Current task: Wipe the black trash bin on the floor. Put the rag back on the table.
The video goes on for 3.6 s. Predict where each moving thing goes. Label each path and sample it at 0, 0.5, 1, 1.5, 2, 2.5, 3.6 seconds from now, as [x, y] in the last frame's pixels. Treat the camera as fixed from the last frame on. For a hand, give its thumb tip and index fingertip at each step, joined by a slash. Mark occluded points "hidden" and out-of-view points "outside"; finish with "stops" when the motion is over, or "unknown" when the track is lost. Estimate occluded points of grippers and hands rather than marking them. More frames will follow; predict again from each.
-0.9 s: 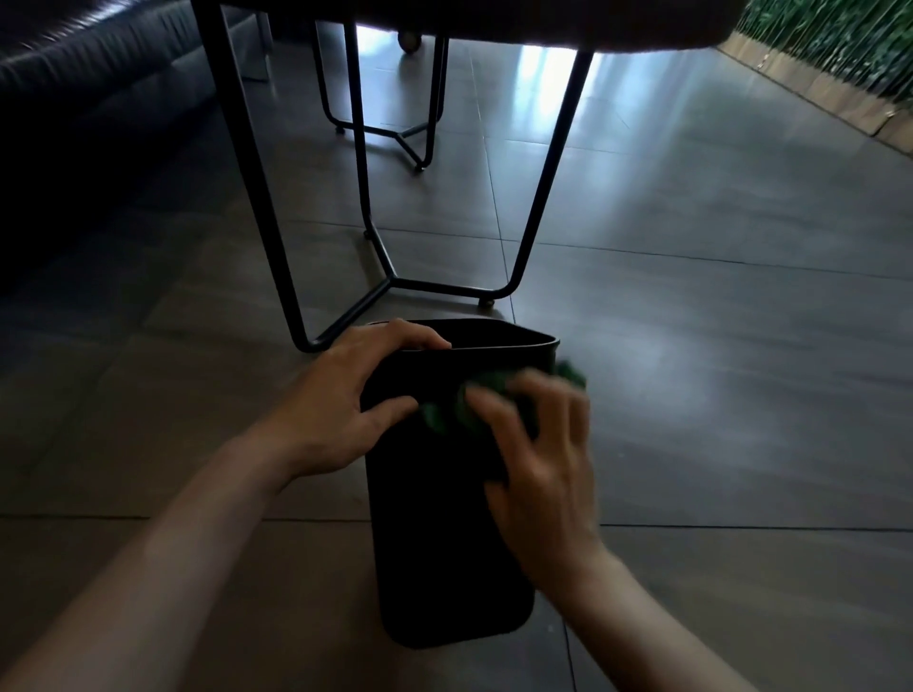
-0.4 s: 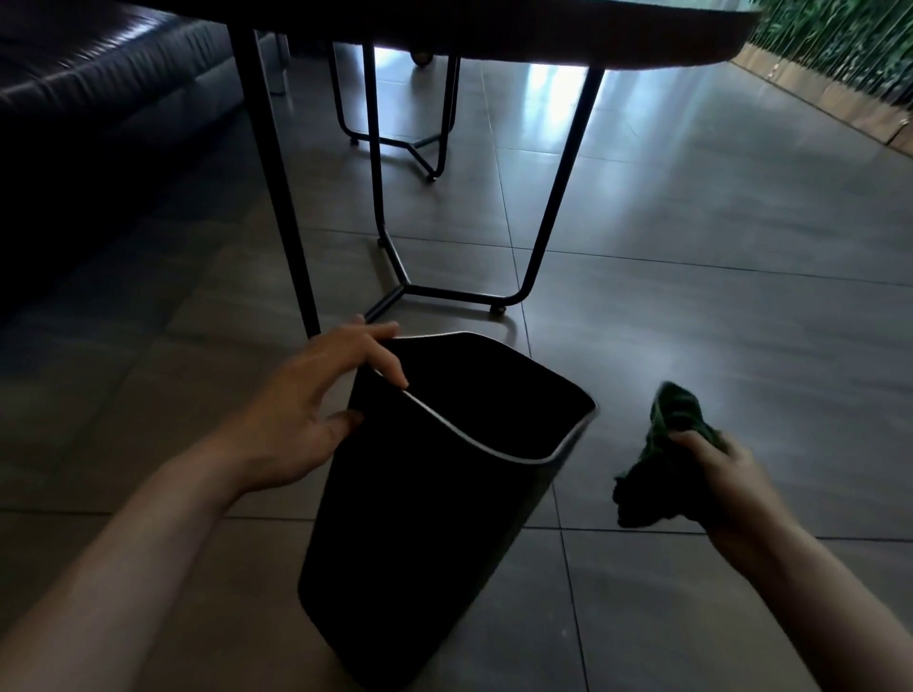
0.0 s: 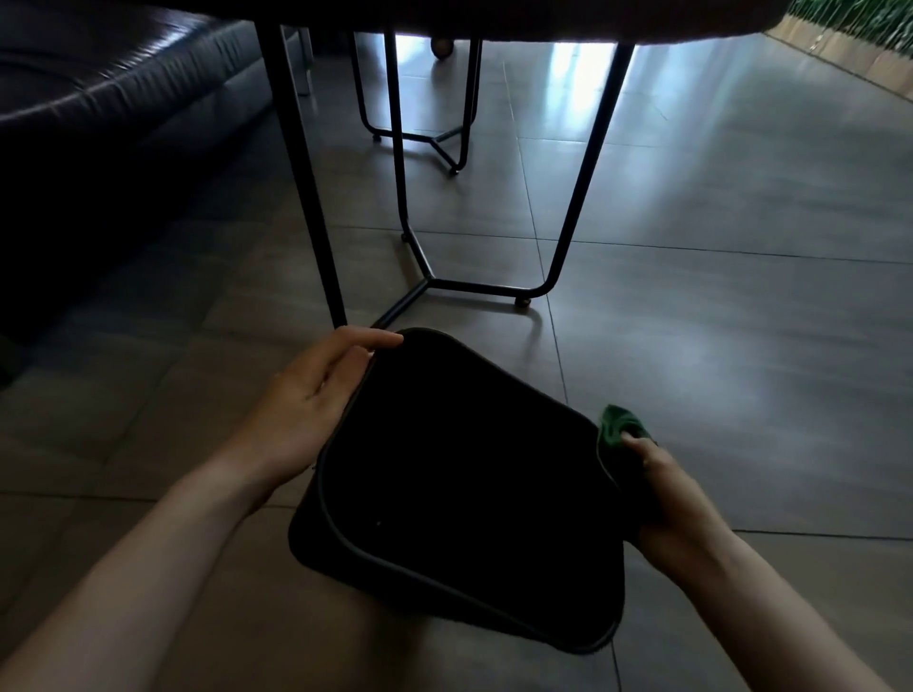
black trash bin: [464, 492] [491, 465] [486, 469] [470, 474] stops
green rag: [623, 457] [637, 378] [625, 365] [766, 443] hidden hidden outside
left hand: [367, 343]/[406, 337] [376, 379]/[381, 338] [370, 378]/[386, 378] [668, 354]/[584, 338] unknown
right hand: [613, 441]/[598, 441] [625, 367]/[639, 369] [614, 358]/[626, 361] [808, 368]/[728, 380] unknown

